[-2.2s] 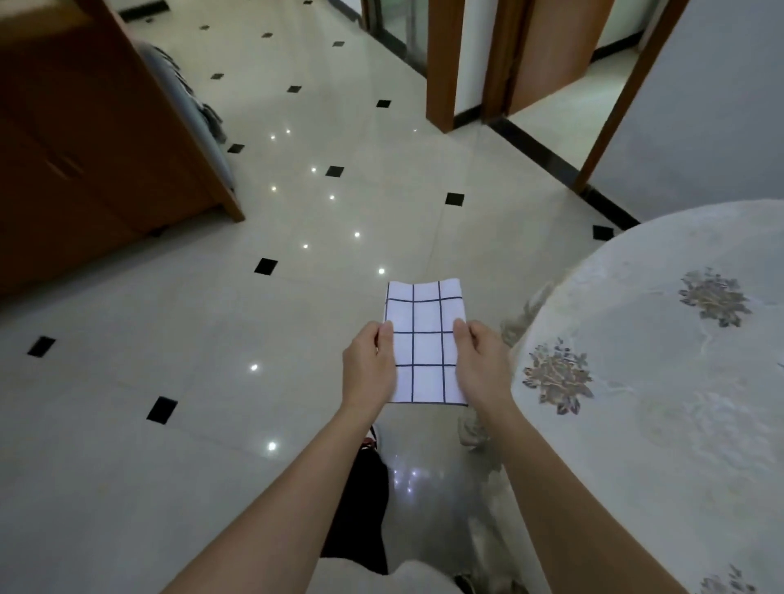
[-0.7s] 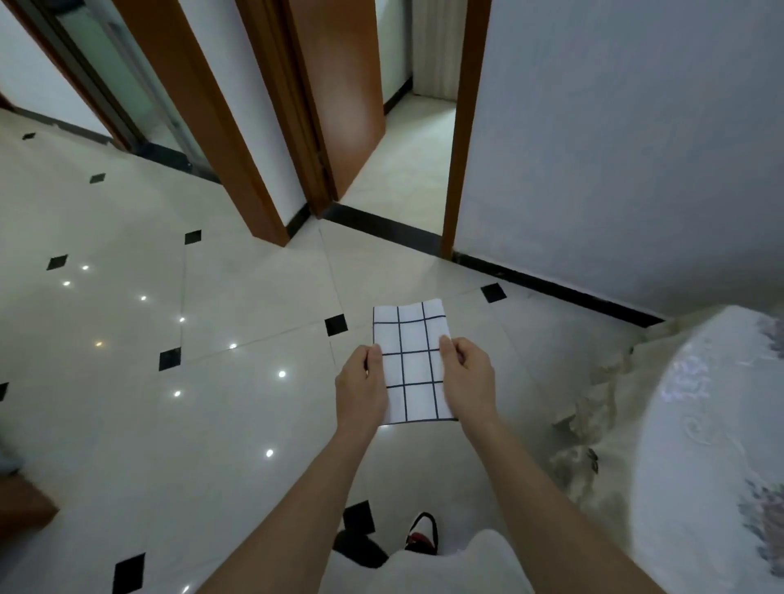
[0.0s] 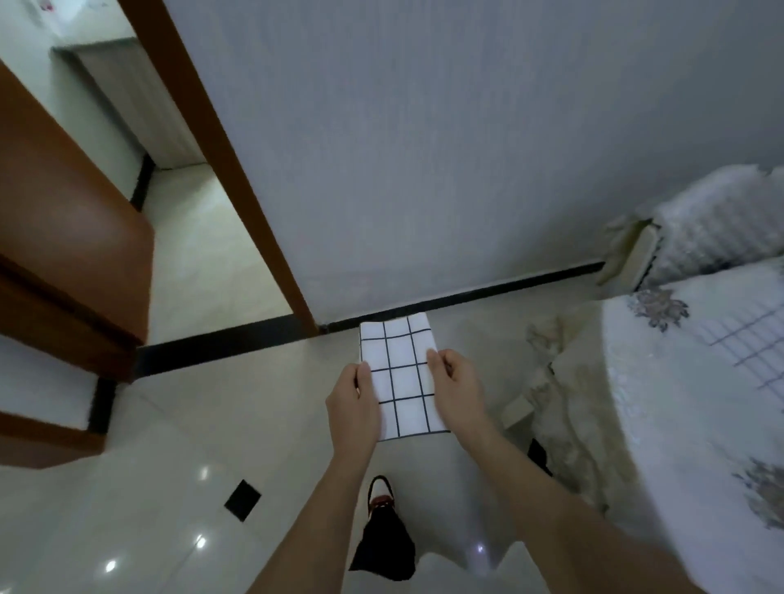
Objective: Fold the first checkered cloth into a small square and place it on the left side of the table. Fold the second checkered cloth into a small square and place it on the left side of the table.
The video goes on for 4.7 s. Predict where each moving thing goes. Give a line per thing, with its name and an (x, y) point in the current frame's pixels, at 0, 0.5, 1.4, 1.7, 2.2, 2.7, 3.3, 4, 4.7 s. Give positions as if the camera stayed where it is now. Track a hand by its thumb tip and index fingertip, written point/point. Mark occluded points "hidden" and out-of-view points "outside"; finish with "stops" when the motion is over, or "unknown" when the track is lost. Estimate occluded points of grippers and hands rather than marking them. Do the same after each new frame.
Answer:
folded white checkered cloth: (403, 377) (480, 307) (702, 341) (694, 343) (686, 344) (689, 346) (680, 348) (676, 346) (675, 340)
left hand: (362, 368)/(376, 389) (452, 281)/(454, 302) (687, 309)/(675, 321) (684, 313)/(672, 323) (677, 319)/(675, 319) (685, 319)/(679, 318) (675, 321)/(668, 322) (670, 321)/(664, 320) (744, 286)/(745, 279)
right hand: (431, 352)/(438, 381) (515, 301)/(505, 322) (746, 359)/(722, 362) (733, 362)/(716, 365) (721, 368)/(701, 371) (720, 372)/(712, 375) (711, 372)/(701, 376) (706, 372)/(696, 376) outside

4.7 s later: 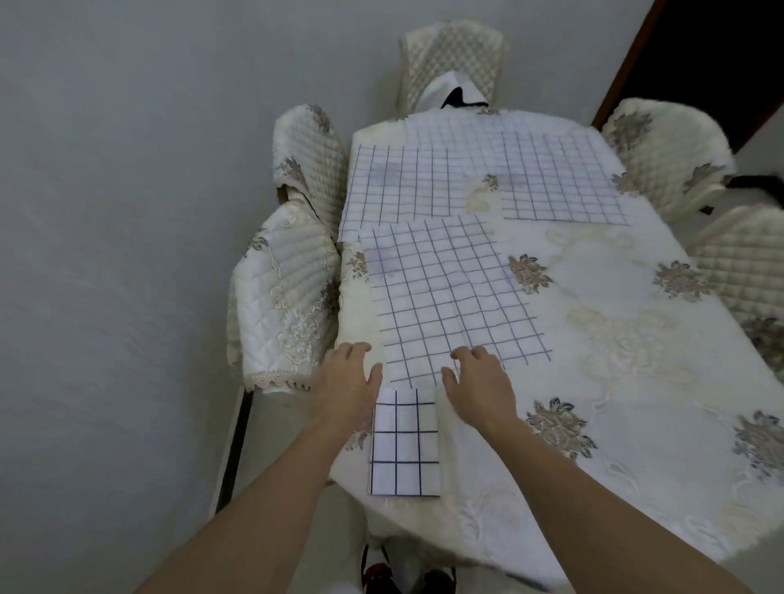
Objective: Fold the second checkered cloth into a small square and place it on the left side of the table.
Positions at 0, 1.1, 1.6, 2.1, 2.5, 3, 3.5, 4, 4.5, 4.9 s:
left hand: (376, 366)/(366, 353) (214, 387)/(178, 360) (81, 391)/(53, 364) (92, 297)/(86, 275) (148, 223)/(149, 201) (277, 161)/(287, 149) (369, 224)/(393, 223) (358, 274)/(386, 279) (367, 271)/(386, 276) (373, 260)/(386, 263)
right hand: (446, 370)/(455, 359) (245, 354)/(248, 318) (131, 356)/(133, 320) (149, 280)/(160, 254) (190, 216)/(204, 201) (299, 164)/(317, 162) (394, 272)/(417, 268) (374, 342)/(403, 335) (380, 332)/(405, 336) (384, 329)/(402, 329)

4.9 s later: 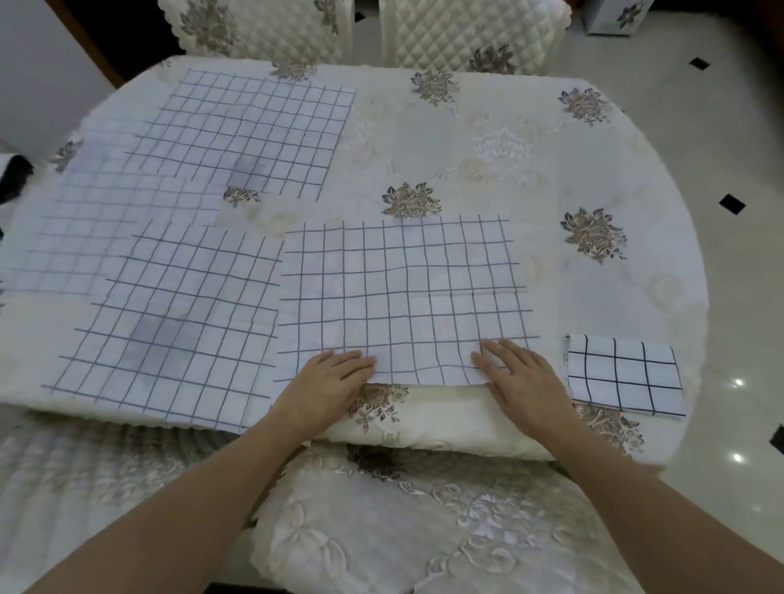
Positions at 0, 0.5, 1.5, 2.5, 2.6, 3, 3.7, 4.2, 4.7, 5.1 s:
white checkered cloth: (404, 300) (414, 327) (432, 329) (424, 326) (423, 326) (422, 325) (420, 326) (418, 326) (418, 317) (440, 341)
left hand: (355, 389)/(370, 369) (319, 398)/(336, 387) (346, 275)/(348, 278) (388, 334)/(383, 297) (366, 326)/(358, 291) (386, 324)/(376, 285) (347, 314)/(329, 278) (392, 352)/(379, 309) (493, 334)/(523, 308) (529, 331)/(548, 329)
right hand: (494, 382)/(483, 360) (508, 426)/(490, 405) (518, 294)/(505, 287) (467, 335)/(486, 301) (472, 335)/(490, 302) (438, 323)/(458, 288) (478, 316)/(508, 288) (475, 336)/(507, 305) (554, 369)/(569, 352) (546, 367)/(561, 365)

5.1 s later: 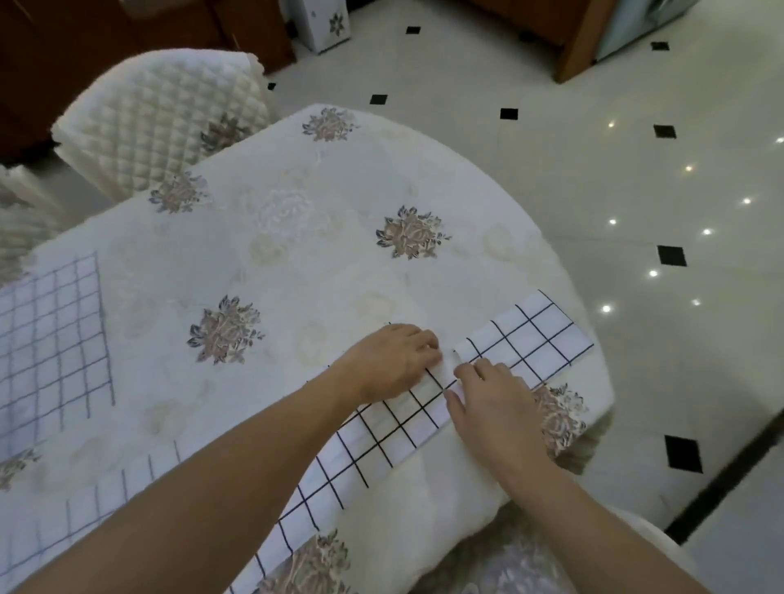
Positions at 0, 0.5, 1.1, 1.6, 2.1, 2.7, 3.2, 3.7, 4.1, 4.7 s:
white checkered cloth: (343, 453) (342, 450) (341, 451) (341, 446) (362, 421) (318, 456) (282, 479) (301, 472) (294, 481) (298, 472)
left hand: (416, 376)/(430, 358) (422, 377)/(446, 356) (425, 376)/(445, 355) (429, 366)/(440, 352) (417, 302)/(418, 300) (357, 315)/(361, 311) (229, 456)/(239, 451) (218, 521)/(227, 511) (204, 538)/(225, 522) (319, 483)/(276, 440)
right hand: (454, 399)/(465, 386) (435, 388)/(456, 380) (438, 373)/(450, 368) (437, 373)/(446, 368) (457, 319)/(462, 332) (409, 343)/(412, 346) (325, 514)/(304, 484) (310, 577)/(288, 547) outside/(289, 551) (293, 442)/(296, 389)

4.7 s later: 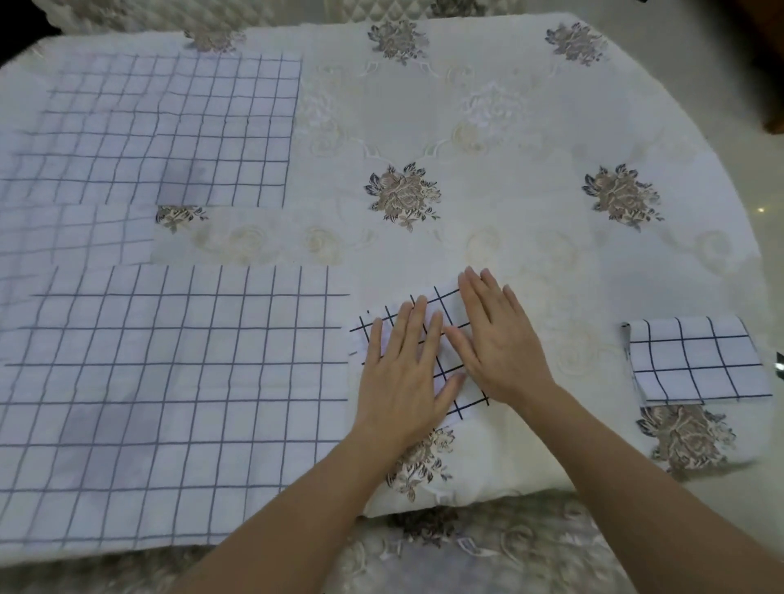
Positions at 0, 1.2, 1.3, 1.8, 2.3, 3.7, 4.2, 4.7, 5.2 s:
left hand: (457, 370)/(431, 313) (449, 386)/(427, 331) (451, 378)/(428, 325) (454, 371)/(430, 318) (430, 384)/(412, 338) (435, 390)/(413, 333) (434, 390)/(405, 333) (472, 342)/(472, 303) (497, 321)/(513, 317)
right hand: (454, 323)/(469, 279) (477, 341)/(511, 292) (468, 335)/(502, 285) (459, 323)/(485, 273) (451, 342)/(458, 286) (398, 370)/(410, 306) (450, 321)/(474, 269) (537, 346)/(547, 323) (520, 344)/(537, 343)

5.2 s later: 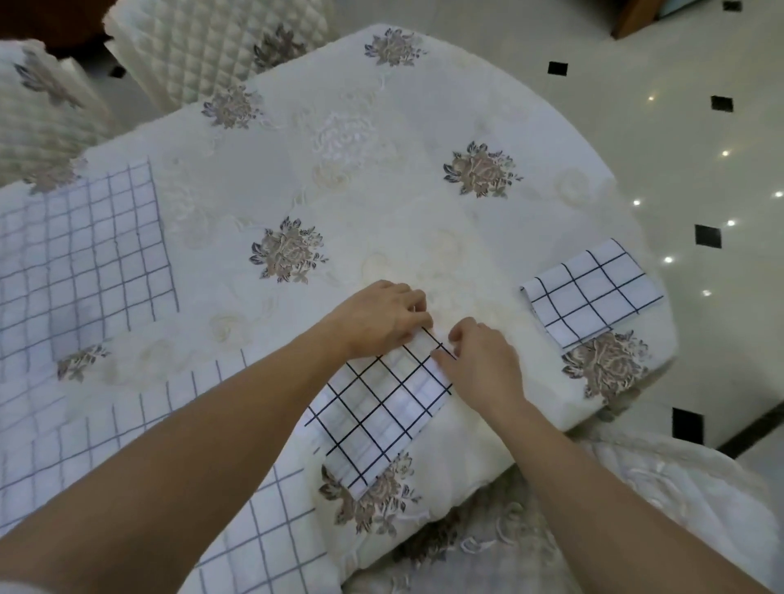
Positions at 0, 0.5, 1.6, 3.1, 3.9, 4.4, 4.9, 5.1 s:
white checkered cloth: (376, 398) (400, 371) (422, 334) (405, 363) (408, 368) (416, 368) (422, 360) (421, 359)
left hand: (409, 335)/(422, 324) (428, 301)/(427, 298) (452, 389)/(462, 363) (393, 448)/(389, 401) (385, 452)/(382, 409) (419, 361)/(427, 325) (413, 370)/(424, 322) (416, 365)/(422, 319)
right hand: (436, 347)/(452, 339) (456, 319)/(464, 320) (471, 281)/(473, 291) (414, 399)/(408, 377) (414, 409)/(407, 392) (407, 409)/(405, 395) (372, 371)/(399, 323) (385, 383)/(420, 331)

